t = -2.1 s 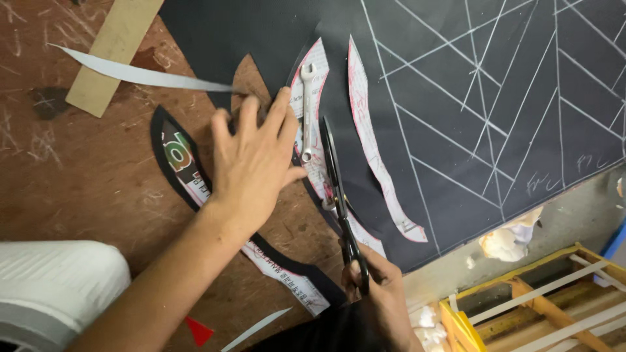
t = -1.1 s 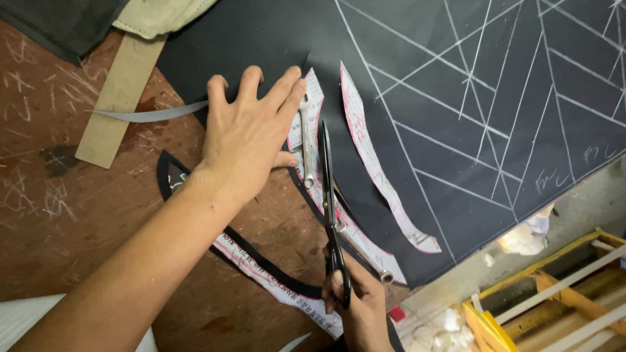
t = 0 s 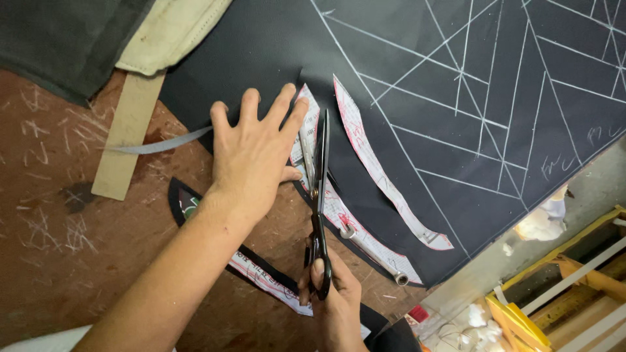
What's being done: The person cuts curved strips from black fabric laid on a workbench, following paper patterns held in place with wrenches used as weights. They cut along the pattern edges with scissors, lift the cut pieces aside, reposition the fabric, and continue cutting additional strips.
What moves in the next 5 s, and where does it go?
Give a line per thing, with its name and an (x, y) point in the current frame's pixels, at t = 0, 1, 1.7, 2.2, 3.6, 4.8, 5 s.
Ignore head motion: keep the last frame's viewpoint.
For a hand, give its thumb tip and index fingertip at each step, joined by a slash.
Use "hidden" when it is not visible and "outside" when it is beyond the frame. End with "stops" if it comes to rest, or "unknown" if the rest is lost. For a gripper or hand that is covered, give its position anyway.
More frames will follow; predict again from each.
black-handled scissors: (319, 207) (366, 176) (362, 154) (357, 145) (544, 99) (561, 64) (561, 64)
short silver wrench: (307, 156) (307, 156) (307, 156) (307, 156) (333, 170) (458, 146) (452, 147)
long silver wrench: (374, 255) (374, 255) (374, 255) (374, 255) (374, 255) (366, 262) (404, 251)
left hand: (295, 177)/(302, 97) (297, 175)/(301, 95) (297, 172)/(300, 92) (298, 172)/(302, 91) (363, 169)/(353, 163) (363, 257)/(351, 256) (410, 248)/(388, 233)
right hand: (317, 262)/(307, 245) (388, 224)/(376, 205) (387, 199)/(374, 183) (387, 194)/(375, 178) (557, 152)/(553, 132) (498, 210)/(487, 194) (489, 242)/(468, 222)

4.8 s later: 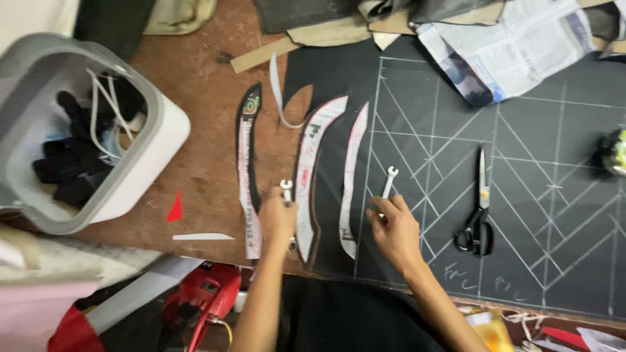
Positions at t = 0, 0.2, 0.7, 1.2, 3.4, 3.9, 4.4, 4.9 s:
long silver wrench: (289, 213) (311, 217) (444, 212) (439, 207) (448, 203) stops
wide curved paper pattern with red scribbles: (306, 171) (306, 171) (306, 165) (285, 177) hidden (278, 164) stops
black fabric strip with pointed ends: (312, 176) (312, 176) (312, 169) (280, 180) hidden (286, 164) stops
left hand: (289, 200)/(284, 194) (314, 206)/(311, 191) (305, 164)/(283, 153) (284, 164)/(273, 161) (467, 239)/(479, 232) (504, 246)/(507, 231) (437, 232)/(440, 219) (236, 149)/(223, 137)
right hand: (369, 213)/(372, 201) (352, 230)/(352, 215) (431, 217)/(441, 215) (416, 219)/(430, 205) outside unknown

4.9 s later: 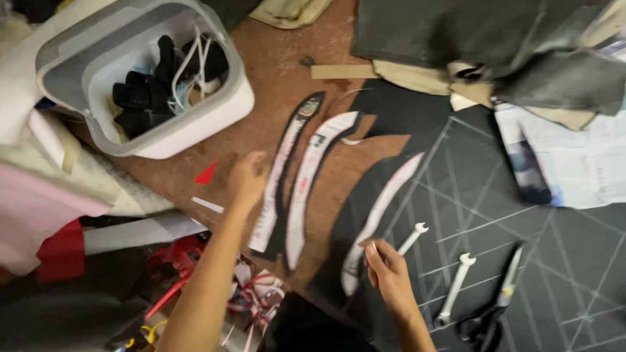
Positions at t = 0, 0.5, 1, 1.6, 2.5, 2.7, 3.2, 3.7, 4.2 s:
wide curved paper pattern with red scribbles: (304, 181) (304, 181) (303, 172) (290, 171) (280, 168) stops
narrow paper pattern with green logo: (277, 176) (268, 163) (254, 153) stops
black fabric strip with pointed ends: (312, 184) (312, 184) (312, 184) (311, 180) (306, 172) stops
black fabric strip with a square end: (285, 179) (279, 167) (265, 159) stops
white chalk stick: (364, 244) (332, 217) (322, 206) (327, 206) (316, 184) (312, 194) (316, 185) (327, 194) (323, 188)
left hand: (276, 150)/(269, 134) (282, 152)/(280, 139) (308, 190)/(313, 151) (290, 187)/(300, 152) (301, 212)/(322, 166) stops
right hand: (368, 242)/(360, 241) (324, 213)/(329, 208) (318, 207)/(324, 183) (311, 216)/(328, 186) (316, 189)/(318, 181) (316, 196)/(314, 190) (319, 191)/(316, 184) (321, 214)/(316, 185) (313, 209)/(314, 180)

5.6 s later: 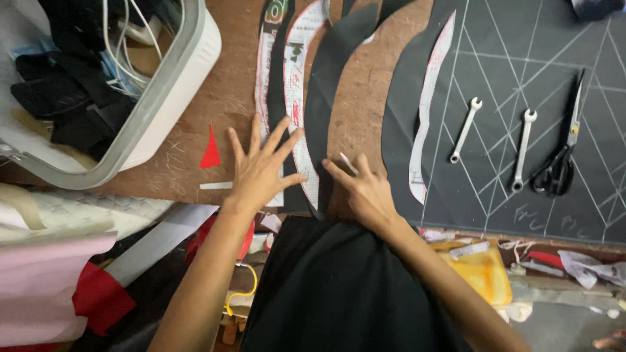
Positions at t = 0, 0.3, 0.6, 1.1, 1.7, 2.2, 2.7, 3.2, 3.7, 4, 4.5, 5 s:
black fabric strip with pointed ends: (317, 110) (336, 103) stops
white chalk stick: (348, 163) (372, 150) (363, 177) (351, 189) (350, 181) (355, 195) (357, 193) (354, 196) (357, 193) (358, 201) (392, 197) (429, 192)
left hand: (305, 181)/(300, 130) (298, 178)/(293, 128) (347, 198)/(342, 142) (347, 201)/(343, 141) (347, 201)/(343, 142) (347, 208)/(343, 142) (339, 180)/(343, 150) (342, 195)/(343, 150) (344, 192)/(348, 148) (343, 193)/(348, 149) (343, 193)/(348, 150) (333, 142)/(320, 92)
right hand: (356, 186)/(332, 161) (369, 174)/(348, 146) (366, 182)/(362, 168) (362, 192)/(352, 183) (360, 197)/(354, 179) (363, 201)/(356, 192) (362, 200)/(359, 189) (361, 202)/(358, 193) (361, 196)/(359, 190) (363, 201)/(361, 197) (376, 197)/(372, 189) (425, 214)/(415, 196)

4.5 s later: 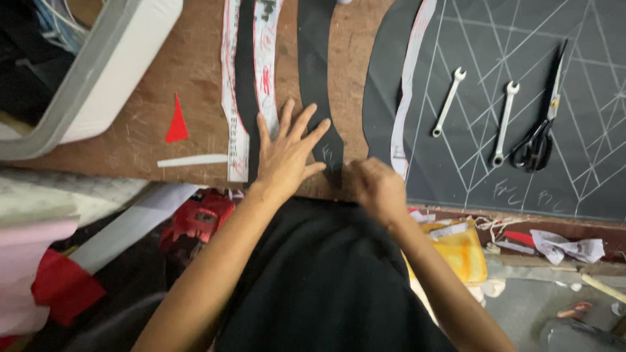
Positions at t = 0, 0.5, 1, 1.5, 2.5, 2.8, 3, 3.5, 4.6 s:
wide curved paper pattern with red scribbles: (265, 75) (265, 75) (265, 75) (265, 75) (265, 75) (289, 64) (292, 68) stops
narrow paper pattern with green logo: (229, 76) (229, 76) (229, 76) (229, 76) (229, 76) (213, 70) (199, 61) stops
black fabric strip with pointed ends: (313, 75) (313, 75) (334, 69) outside outside stops
white chalk stick: (373, 172) (410, 167) (436, 173) (442, 147) (283, 115) (285, 92) (292, 107) (282, 156) (257, 178)
left hand: (322, 169)/(327, 122) (312, 114)/(297, 57) (343, 90)/(336, 78) outside (232, 95)/(232, 50) (217, 94)/(209, 49) (220, 100)/(206, 51) (246, 152)/(236, 82) (246, 185)/(257, 131)
right hand: (356, 172)/(352, 164) (406, 189)/(396, 171) (427, 193)/(422, 178) (439, 166)/(435, 151) (284, 122)/(276, 97) (278, 95)/(282, 60) (284, 111)/(291, 72) (271, 167)/(277, 147) (265, 187)/(261, 177)

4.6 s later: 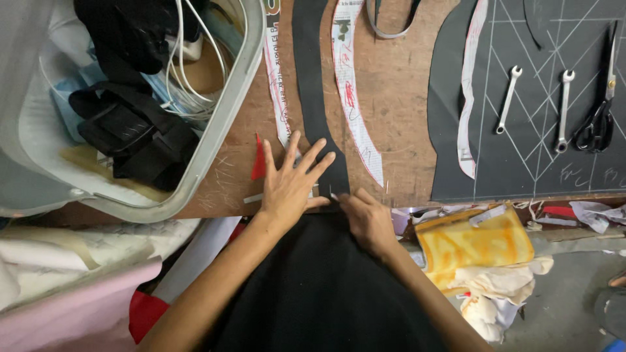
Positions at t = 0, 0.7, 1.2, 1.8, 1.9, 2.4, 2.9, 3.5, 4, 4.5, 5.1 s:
white chalk stick: (335, 198) (337, 189) (350, 191) (368, 205) (368, 213) (359, 190) (342, 202) (343, 203) (345, 188) (343, 191) (429, 195)
left hand: (325, 205)/(332, 154) (326, 203)/(333, 152) (326, 208)/(332, 153) (325, 212)/(331, 155) (329, 200)/(323, 147) (329, 206)/(341, 155) (329, 206)/(341, 152) (326, 208)/(341, 154) (326, 209)/(339, 155) (327, 209)/(341, 154) (293, 153)/(292, 120)
right hand: (345, 205)/(339, 196) (347, 196)/(342, 188) (358, 198)/(353, 188) (377, 211)/(375, 205) (372, 218)/(371, 212) (361, 216)/(341, 188) (345, 219)/(334, 190) (347, 222)/(337, 192) (350, 199)/(351, 185) (352, 209)/(345, 191) (421, 210)/(419, 193)

